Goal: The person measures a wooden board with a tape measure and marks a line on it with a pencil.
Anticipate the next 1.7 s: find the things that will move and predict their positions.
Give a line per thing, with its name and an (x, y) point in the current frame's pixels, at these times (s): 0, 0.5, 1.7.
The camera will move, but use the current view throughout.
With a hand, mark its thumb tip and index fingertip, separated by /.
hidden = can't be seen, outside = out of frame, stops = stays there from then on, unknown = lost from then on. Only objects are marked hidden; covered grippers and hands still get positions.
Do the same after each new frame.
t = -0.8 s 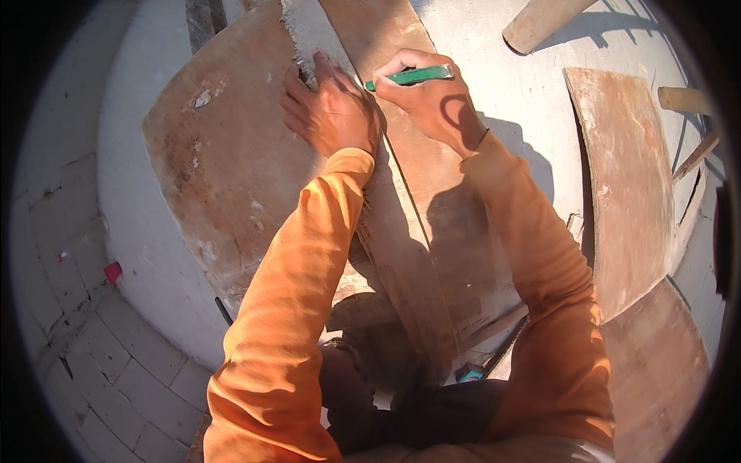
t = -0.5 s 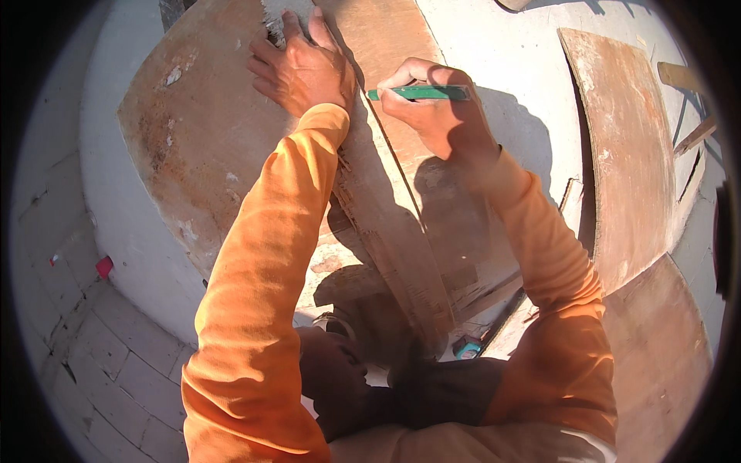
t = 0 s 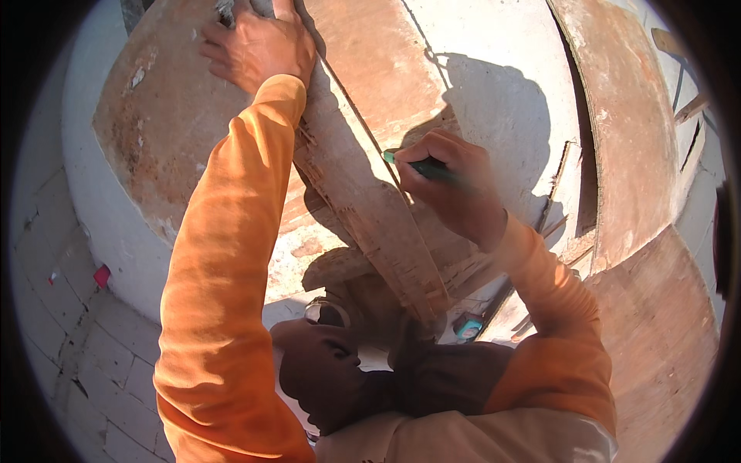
green pencil: (426, 168) (455, 230) (460, 232)
right hand: (405, 169)/(412, 166) (433, 227)/(439, 222) (448, 225)/(451, 216)

